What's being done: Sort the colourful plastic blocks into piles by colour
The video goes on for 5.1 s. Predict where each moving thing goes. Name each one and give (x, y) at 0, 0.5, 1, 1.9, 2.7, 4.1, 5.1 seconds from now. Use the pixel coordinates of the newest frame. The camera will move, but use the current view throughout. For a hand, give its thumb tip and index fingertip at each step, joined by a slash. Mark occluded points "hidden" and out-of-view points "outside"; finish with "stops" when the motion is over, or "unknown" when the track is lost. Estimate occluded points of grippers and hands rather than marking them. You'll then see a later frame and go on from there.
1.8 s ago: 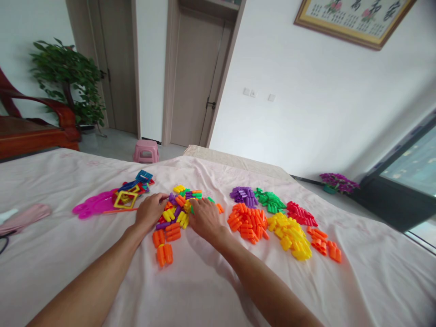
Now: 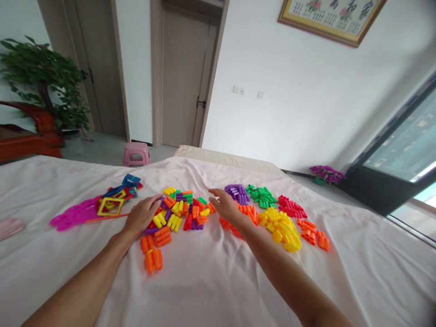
heap of mixed-colour blocks: (176, 216) (170, 225) (171, 227) (171, 234) (169, 228) (164, 230) (164, 230)
left hand: (159, 201)/(163, 197) (162, 203)/(165, 201) (164, 205)/(165, 200) (186, 212)/(187, 207) (147, 204)/(150, 201) (148, 209)/(153, 207) (148, 208)/(154, 206)
right hand: (212, 198)/(209, 190) (188, 212)/(188, 210) (189, 214)/(188, 201) (197, 219)/(197, 214) (198, 222)/(192, 217) (184, 232)/(186, 230) (197, 220)/(194, 220)

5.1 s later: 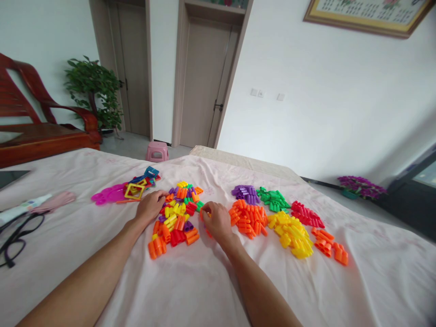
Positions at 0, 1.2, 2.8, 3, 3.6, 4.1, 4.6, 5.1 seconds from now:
orange plastic block: (204, 216) (242, 210) hidden hidden hidden hidden hidden hidden
orange plastic block: hidden (220, 218) (323, 219) (331, 231) hidden hidden hidden hidden
orange plastic block: (208, 233) (208, 233) (208, 233) (208, 233) (208, 233) (213, 231) (239, 210) (253, 211)
right hand: (205, 212)/(203, 212) (250, 209)/(246, 208) (318, 216)/(324, 214) (330, 230)/(337, 228) (308, 210)/(307, 205) (217, 233)/(213, 226) (239, 215)/(237, 213) (259, 211)/(253, 205)

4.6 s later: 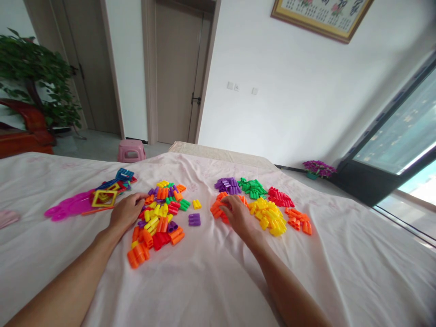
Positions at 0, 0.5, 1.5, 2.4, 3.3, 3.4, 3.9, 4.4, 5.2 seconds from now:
orange plastic block: (222, 202) (235, 201) hidden hidden hidden hidden hidden hidden hidden
orange plastic block: (176, 236) (176, 236) (182, 243) (303, 205) (293, 212) (293, 212) hidden hidden hidden
purple plastic block: (194, 220) (194, 220) (194, 220) (194, 220) (194, 220) (194, 220) (194, 221) (205, 220) (230, 184)
right hand: (222, 207)/(220, 205) (241, 201)/(234, 195) (182, 252)/(181, 244) (301, 211)/(304, 198) (236, 203)/(227, 195) (212, 215)/(202, 206) (200, 232)/(193, 223) (212, 220)/(204, 219) (237, 188)/(232, 186)

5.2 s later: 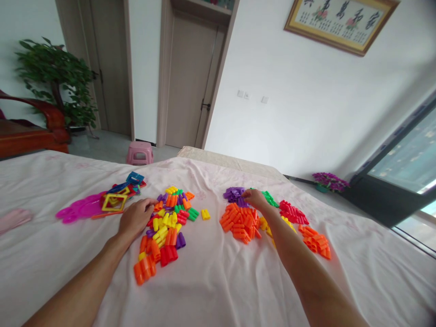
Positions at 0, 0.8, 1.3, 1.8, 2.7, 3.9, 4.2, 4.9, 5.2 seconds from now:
heap of mixed-colour blocks: (164, 228) (164, 228) (164, 228) (164, 228) (164, 228) (164, 228) (164, 228) (168, 224) (177, 216)
yellow plastic block: (205, 214) (204, 217) (266, 213) (268, 227) hidden hidden hidden hidden hidden
purple plastic block: (180, 241) (180, 241) (180, 241) (180, 241) (180, 240) (239, 199) (234, 194) hidden hidden
red plastic block: (168, 254) (168, 254) (168, 254) (168, 254) (168, 254) (168, 254) (168, 254) (169, 253) (193, 227)
left hand: (152, 205)/(157, 204) (153, 205)/(157, 204) (153, 205)/(156, 204) (153, 205)/(156, 204) (153, 205)/(157, 203) (153, 205)/(157, 204) (153, 204)/(157, 203) (167, 261)/(172, 221) (189, 228)/(184, 208)
right hand: (248, 200)/(243, 197) (204, 222)/(201, 218) (261, 214)/(262, 209) (268, 229)/(269, 227) (183, 250)/(180, 238) (239, 196)/(241, 190) (235, 195)/(234, 190) (200, 231)/(194, 222) (202, 229)/(196, 216)

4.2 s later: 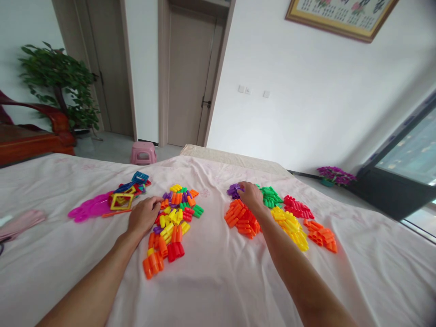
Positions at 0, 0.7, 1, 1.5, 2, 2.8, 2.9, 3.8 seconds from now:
heap of mixed-colour blocks: (171, 223) (174, 221) (183, 213) stops
orange plastic block: hidden hidden hidden (204, 221) (207, 222) (249, 202) (249, 204) hidden
red plastic block: (176, 252) (177, 249) (198, 224) (196, 232) stops
left hand: (159, 202)/(163, 201) (175, 256)/(178, 218) (195, 225)/(189, 206) (160, 206)/(161, 199) (155, 209)/(162, 205) stops
right hand: (239, 191)/(238, 186) (205, 228)/(199, 218) (207, 225)/(201, 213) (209, 218)/(202, 213) (209, 222)/(209, 218) (254, 200)/(251, 196) (256, 202)/(253, 198) (203, 213)/(194, 202)

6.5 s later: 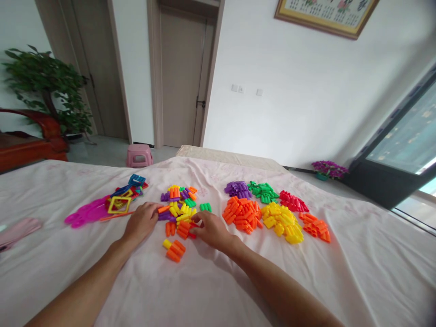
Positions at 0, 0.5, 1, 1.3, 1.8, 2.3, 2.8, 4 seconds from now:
red plastic block: (193, 229) (201, 234) (291, 198) (295, 205) (292, 203) hidden hidden hidden
orange plastic block: (183, 229) (183, 229) (183, 229) (183, 229) (183, 229) (183, 229) (186, 230) (226, 217)
right hand: (193, 229)/(192, 222) (200, 239)/(199, 227) (292, 200)/(293, 197) (296, 210)/(297, 208) (294, 208)/(296, 208) (281, 194)/(278, 192) (187, 235)/(189, 224) (231, 219)/(228, 217)

